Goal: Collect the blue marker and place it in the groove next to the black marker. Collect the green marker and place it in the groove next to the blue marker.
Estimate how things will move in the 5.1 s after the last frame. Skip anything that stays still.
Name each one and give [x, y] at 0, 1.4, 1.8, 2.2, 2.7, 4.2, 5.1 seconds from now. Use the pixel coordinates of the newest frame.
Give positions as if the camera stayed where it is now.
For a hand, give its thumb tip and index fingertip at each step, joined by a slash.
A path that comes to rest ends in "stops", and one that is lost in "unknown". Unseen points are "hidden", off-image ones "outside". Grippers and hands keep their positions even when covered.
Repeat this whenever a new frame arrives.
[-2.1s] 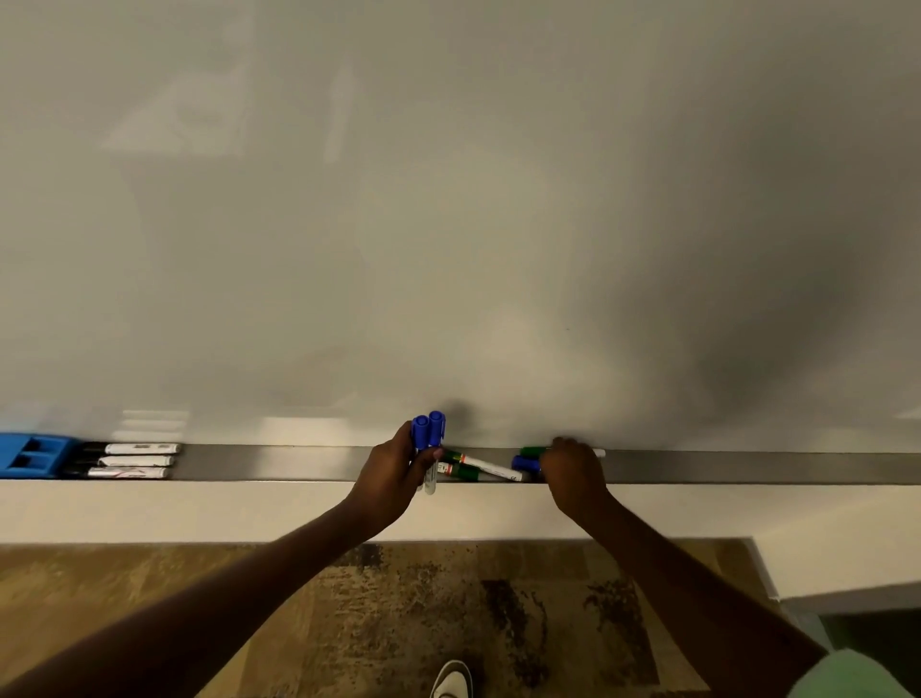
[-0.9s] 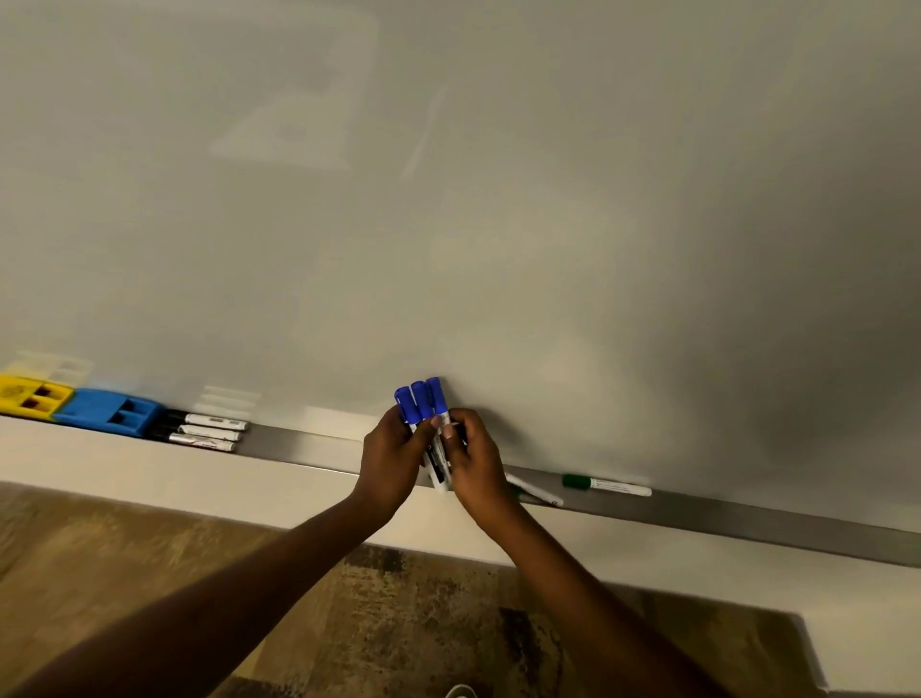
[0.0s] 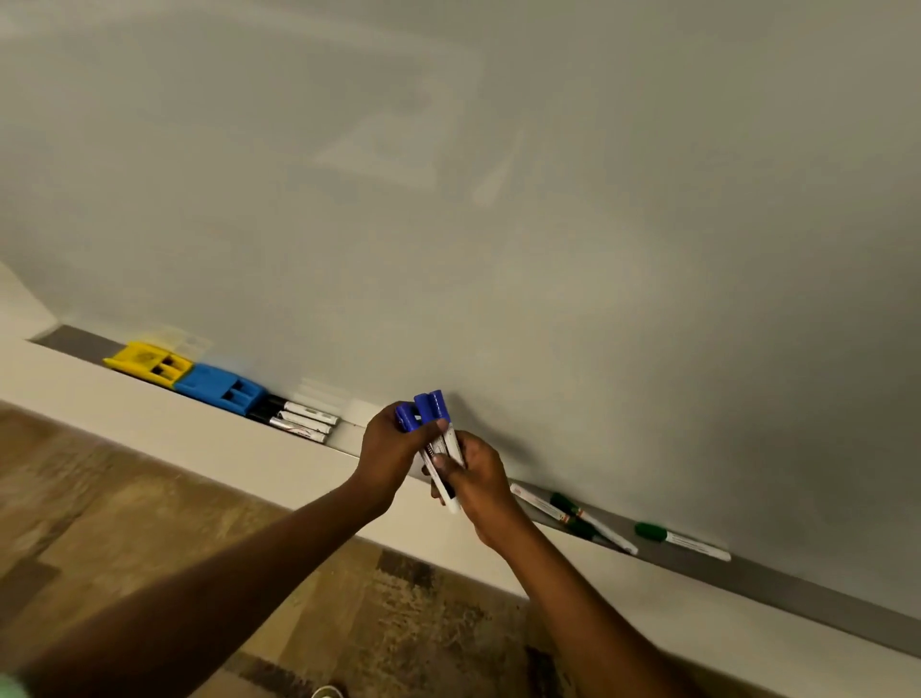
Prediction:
pair of blue-capped markers: [433, 452] [382, 438] [381, 449] [376, 451] [374, 453] [360, 448] [360, 448]
blue-capped marker: [448, 430] [388, 422] [389, 432] [382, 434] [379, 434] stops
left hand: [443, 425]/[432, 418] [355, 406]/[345, 402] [339, 428]/[325, 419] [341, 440]/[331, 432] [334, 470]/[333, 453] [420, 478]/[410, 461] [490, 484]/[481, 479]
right hand: [436, 455]/[430, 442] [402, 434]/[396, 437] [401, 444]/[402, 444] [392, 442]/[394, 444] [391, 445]/[391, 445] [510, 487]/[520, 486] [545, 490]/[550, 502]

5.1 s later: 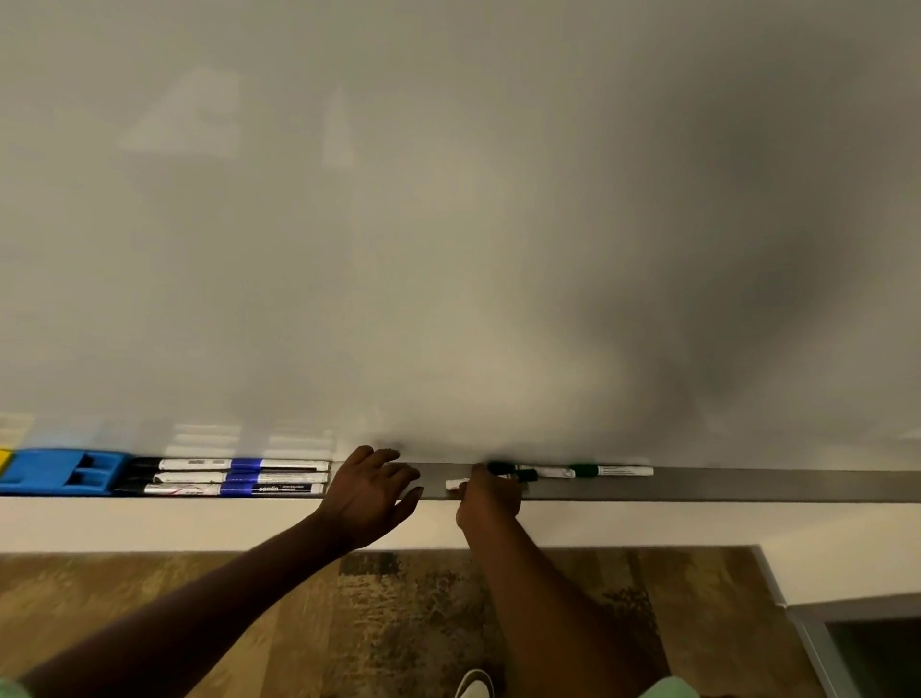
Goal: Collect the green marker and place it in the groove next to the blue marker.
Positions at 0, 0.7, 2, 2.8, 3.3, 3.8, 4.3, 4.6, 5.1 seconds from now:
green-capped marker with orange band: [481, 484] [443, 468] [467, 471] [478, 472] [484, 466] [486, 474] [483, 471] [479, 462] [464, 466]
green-capped marker with orange band: [532, 471] [532, 471] [519, 477] [484, 461] [492, 459] [494, 466] [491, 463] [485, 453] [470, 454]
green-capped marker: [612, 471] [612, 471] [612, 471] [612, 471] [612, 471] [604, 473] [514, 445] [492, 437] [463, 430]
left hand: [420, 485]/[411, 480] [460, 476]/[457, 462] [480, 467]/[477, 466] [489, 463]/[485, 460] [492, 459]/[492, 453] [494, 466]/[494, 461] [491, 460]/[488, 458] [489, 448]/[488, 450] [477, 445]/[473, 449]
right hand: [477, 468]/[486, 477] [437, 489]/[451, 486] [525, 488]/[522, 471] [491, 473]/[485, 453] [597, 514]/[598, 501] [615, 482]/[612, 482] [525, 470]/[523, 454] [513, 449]/[502, 431] [483, 446]/[469, 425]

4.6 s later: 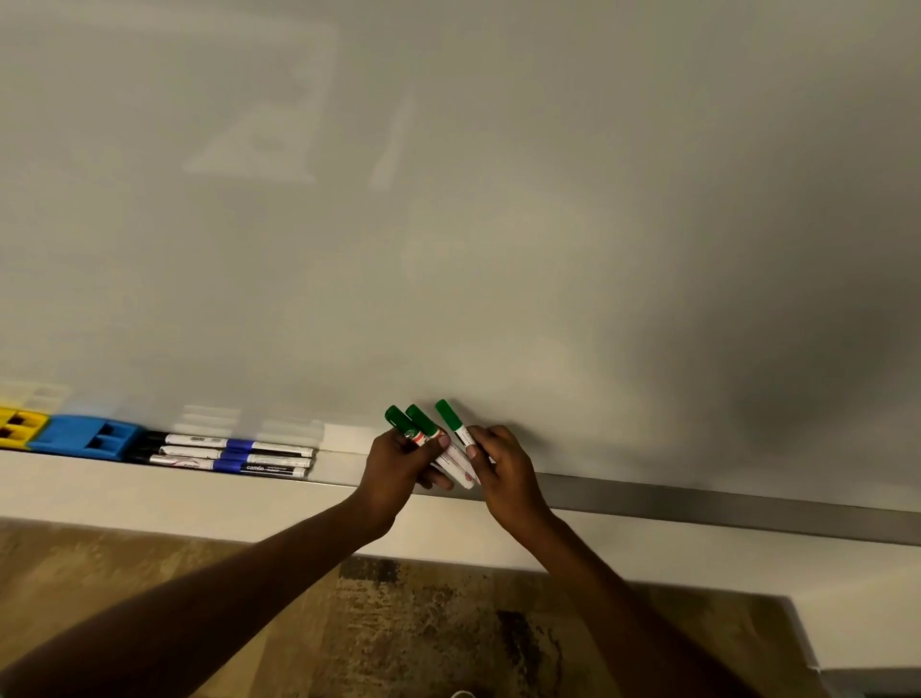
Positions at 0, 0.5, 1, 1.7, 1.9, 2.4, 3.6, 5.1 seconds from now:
green-capped marker with orange band: [427, 446] [413, 448] [384, 444] [352, 444] [349, 443] [353, 458] [348, 474] [348, 479]
green-capped marker with orange band: [443, 443] [427, 443] [402, 448] [367, 444] [359, 440] [358, 450] [349, 463] [350, 466]
green-capped marker: [463, 435] [432, 425] [409, 430] [374, 429] [370, 429] [367, 438] [347, 453] [349, 454]
left hand: [444, 437]/[446, 440] [433, 433]/[431, 438] [415, 428]/[409, 438] [376, 430]/[368, 442] [372, 431]/[365, 443] [340, 444]/[327, 441] [328, 493]/[335, 457] [323, 508]/[328, 464]
right hand: [471, 442]/[464, 425] [440, 436]/[431, 416] [408, 429]/[398, 417] [404, 447]/[370, 461] [395, 442]/[374, 459] [391, 450]/[382, 461] [378, 463]/[375, 458] [388, 467]/[382, 469]

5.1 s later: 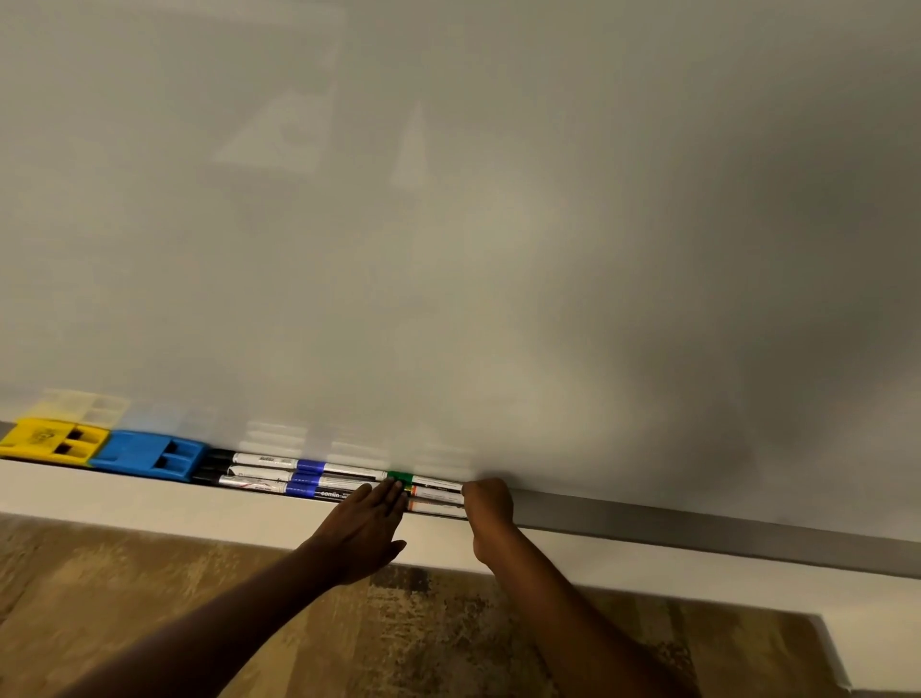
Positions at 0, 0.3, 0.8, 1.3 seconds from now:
left hand: [404, 538]/[403, 489] [404, 535]/[406, 483] [397, 539]/[402, 486] [390, 554]/[399, 480]
right hand: [470, 496]/[462, 497] [471, 493]/[467, 491] [460, 486]/[461, 490] [430, 493]/[470, 466]

